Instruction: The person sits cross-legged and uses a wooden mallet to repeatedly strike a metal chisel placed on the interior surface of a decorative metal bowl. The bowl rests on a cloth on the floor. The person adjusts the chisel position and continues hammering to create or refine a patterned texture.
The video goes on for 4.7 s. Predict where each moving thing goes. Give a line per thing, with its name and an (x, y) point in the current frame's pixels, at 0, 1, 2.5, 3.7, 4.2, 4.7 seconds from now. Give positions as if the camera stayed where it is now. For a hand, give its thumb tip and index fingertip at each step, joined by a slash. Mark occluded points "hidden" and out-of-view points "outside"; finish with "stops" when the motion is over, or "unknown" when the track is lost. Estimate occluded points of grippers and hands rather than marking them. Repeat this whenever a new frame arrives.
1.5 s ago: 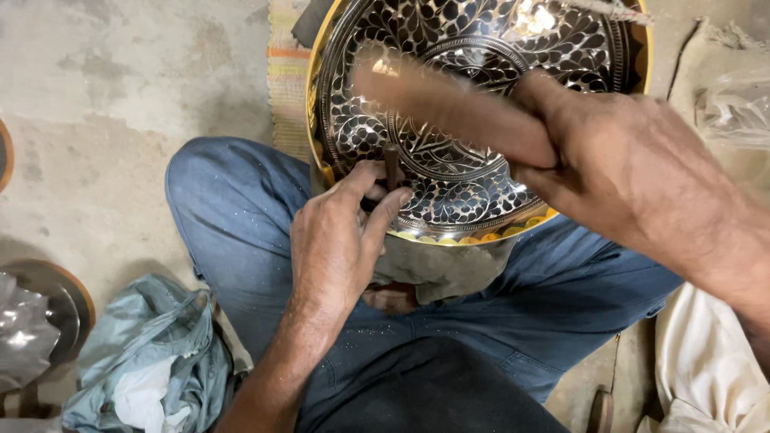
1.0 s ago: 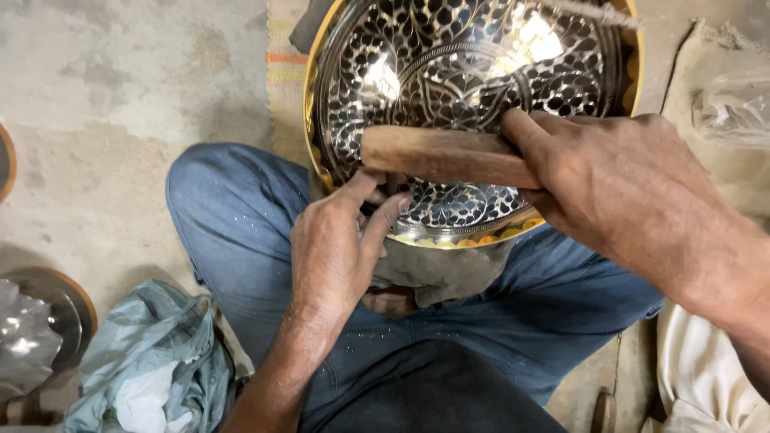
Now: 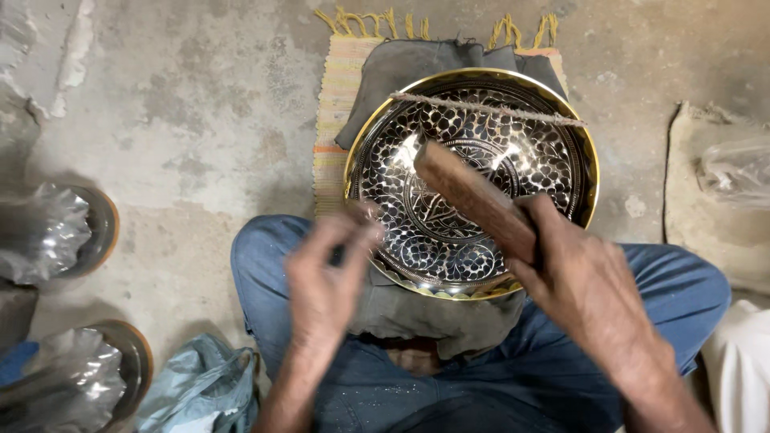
wooden mallet stick: (505, 225) (469, 197) (464, 154) (461, 136) (463, 121) (455, 116)
small metal chisel: (359, 221) (312, 167) hidden hidden (349, 114) (347, 107)
left hand: (379, 230)/(372, 226) (324, 174)/(304, 152) (315, 164)/(300, 138) (327, 153)/(310, 138) (353, 136)/(335, 107) (356, 123)/(338, 89)
right hand: (513, 260)/(527, 218) (470, 211)/(466, 155) (458, 167)/(442, 90) (448, 156)/(441, 70) (474, 153)/(456, 67) (472, 151)/(456, 76)

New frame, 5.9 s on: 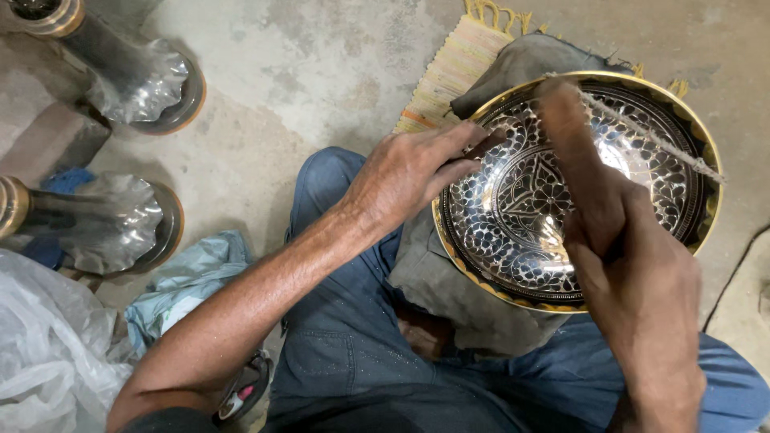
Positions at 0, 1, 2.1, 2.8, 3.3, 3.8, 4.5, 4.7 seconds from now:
wooden mallet stick: (593, 192) (578, 215) (569, 217) (562, 225) (546, 239) (567, 240) (552, 242) (544, 247)
small metal chisel: (481, 146) (484, 151) (480, 157) (478, 163) (477, 165) (478, 169) (476, 173) (476, 175)
left hand: (476, 169)/(481, 126) (477, 176)/(482, 136) (466, 180)/(471, 149) (465, 186)/(477, 152) (461, 188)/(474, 157) (457, 192)/(470, 163) (457, 199)/(468, 171) (462, 201)/(469, 171)
right hand: (572, 234)/(609, 177) (569, 261)/(598, 186) (547, 257)/(581, 195) (532, 257)/(563, 238) (527, 281)/(562, 220) (542, 275)/(580, 240) (538, 278)/(574, 251) (540, 280)/(576, 246)

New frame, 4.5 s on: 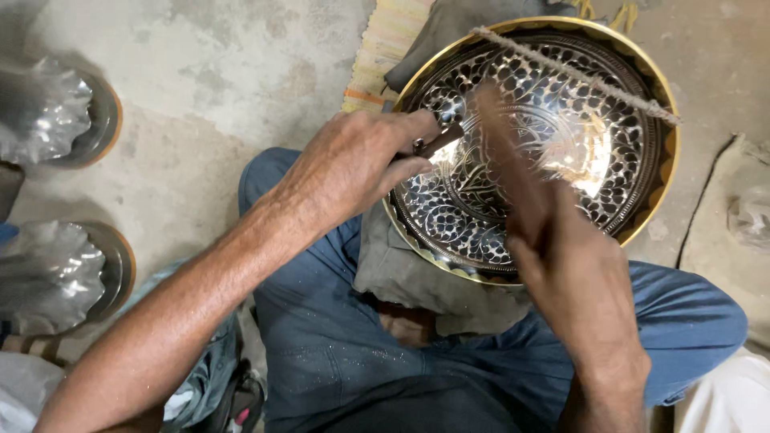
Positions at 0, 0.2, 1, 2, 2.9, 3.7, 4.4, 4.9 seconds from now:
wooden mallet stick: (528, 198) (521, 206) (653, 244) (514, 169) (515, 185) (514, 180) (509, 182) (507, 183)
small metal chisel: (438, 142) (437, 144) hidden (364, 145) hidden hidden hidden hidden
engraved black and brass bowl: (531, 150) (531, 150) (530, 156) (506, 152) stops
left hand: (423, 173)/(429, 141) (429, 175)/(430, 141) (393, 132)/(387, 121) (372, 158)/(347, 132) (350, 165)/(330, 137) (345, 151)/(337, 119) (343, 154)/(339, 123) (358, 149)/(354, 118)
right hand: (521, 238)/(552, 203) (523, 240)/(554, 199) (596, 248)/(607, 245) (511, 199)/(520, 126) (513, 210)/(515, 121) (507, 198)/(514, 111) (505, 188)/(507, 112) (501, 200)/(513, 124)

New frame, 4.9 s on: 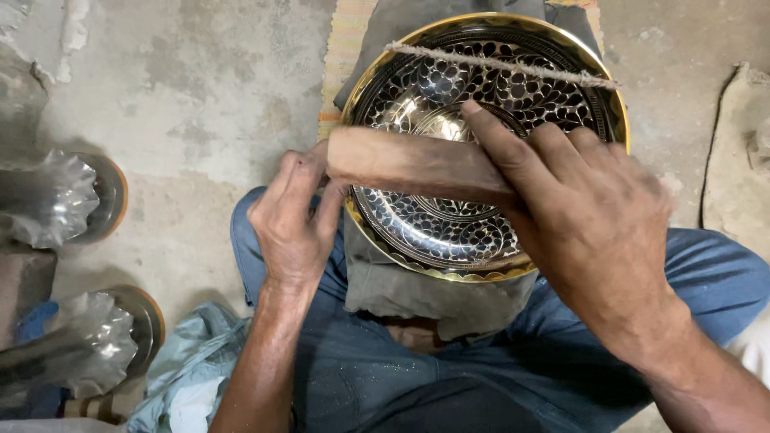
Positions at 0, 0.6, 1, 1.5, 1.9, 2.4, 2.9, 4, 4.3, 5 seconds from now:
wooden mallet stick: (491, 174) (489, 173) (487, 167) (484, 164) (483, 163) (484, 162) (483, 176) (489, 163) (489, 189) (508, 193)
small metal chisel: hidden (329, 166) (342, 153) (357, 137) (361, 138) (370, 135) (372, 140) (382, 139) (385, 142) (396, 142)
left hand: (341, 170)/(328, 142) (346, 163)/(331, 130) (352, 161)/(340, 134) (362, 161)/(344, 138) (368, 162)/(355, 132) (374, 161)/(359, 127) (379, 164)/(368, 130) (380, 171)/(371, 138) (384, 166)/(381, 132) (391, 174)/(392, 142)
right hand: (491, 192)/(481, 115) (495, 195)/(477, 111) (499, 195)/(476, 113) (474, 201)/(473, 104) (476, 197)/(477, 110) (478, 206)/(493, 122) (478, 220)/(482, 137) (476, 213)/(491, 141) (487, 231)/(501, 167) (497, 227)/(517, 198)

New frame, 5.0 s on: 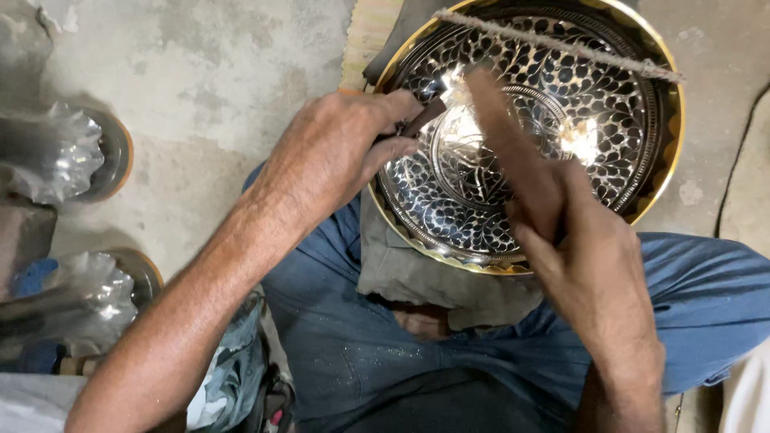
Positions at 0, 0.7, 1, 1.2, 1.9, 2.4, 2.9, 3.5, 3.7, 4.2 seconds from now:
wooden mallet stick: (532, 183) (532, 181) (525, 199) (526, 196) (521, 162) (523, 173) (519, 170) (510, 174) (510, 178) (513, 158)
small metal chisel: (421, 119) (427, 126) (427, 126) (426, 130) (376, 148) (354, 164) (352, 162) (350, 167) (350, 170) (384, 137)
left hand: (413, 152)/(417, 119) (419, 158)/(423, 120) (415, 158)/(422, 123) (415, 158)/(424, 124) (380, 168)/(368, 149) (376, 166)/(361, 146) (373, 169)/(358, 149) (379, 167)/(362, 143) (382, 167)/(366, 139) (389, 167)/(376, 137)
right hand: (517, 217)/(540, 188) (513, 216)/(550, 191) (515, 236)/(543, 202) (520, 237)/(548, 198) (515, 188)/(541, 126) (531, 188)/(538, 136) (507, 192)/(531, 136) (501, 197)/(521, 152) (502, 194)/(521, 156) (507, 193)/(533, 152)

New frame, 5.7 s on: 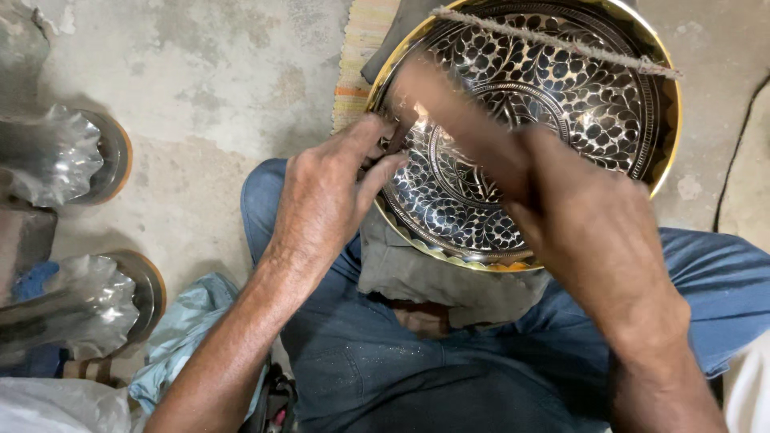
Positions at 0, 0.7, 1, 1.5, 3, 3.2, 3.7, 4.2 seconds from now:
wooden mallet stick: (505, 159) (523, 187) (533, 176) (523, 205) (532, 171) (528, 172) (510, 170) (503, 161)
small metal chisel: (398, 136) (407, 137) (415, 135) (422, 140) (357, 190) (356, 192) (359, 189) (380, 170)
left hand: (401, 162)/(387, 131) (408, 169)/(396, 141) (413, 166)/(404, 137) (417, 171)/(417, 140) (386, 183)/(366, 175) (385, 187)/(369, 173) stops
right hand: (517, 197)/(534, 160) (530, 223)/(548, 201) (515, 218)/(544, 196) (520, 243)/(551, 211) (521, 182)/(521, 140) (520, 179)/(518, 144) (501, 176)/(517, 157) (505, 187)/(525, 151)

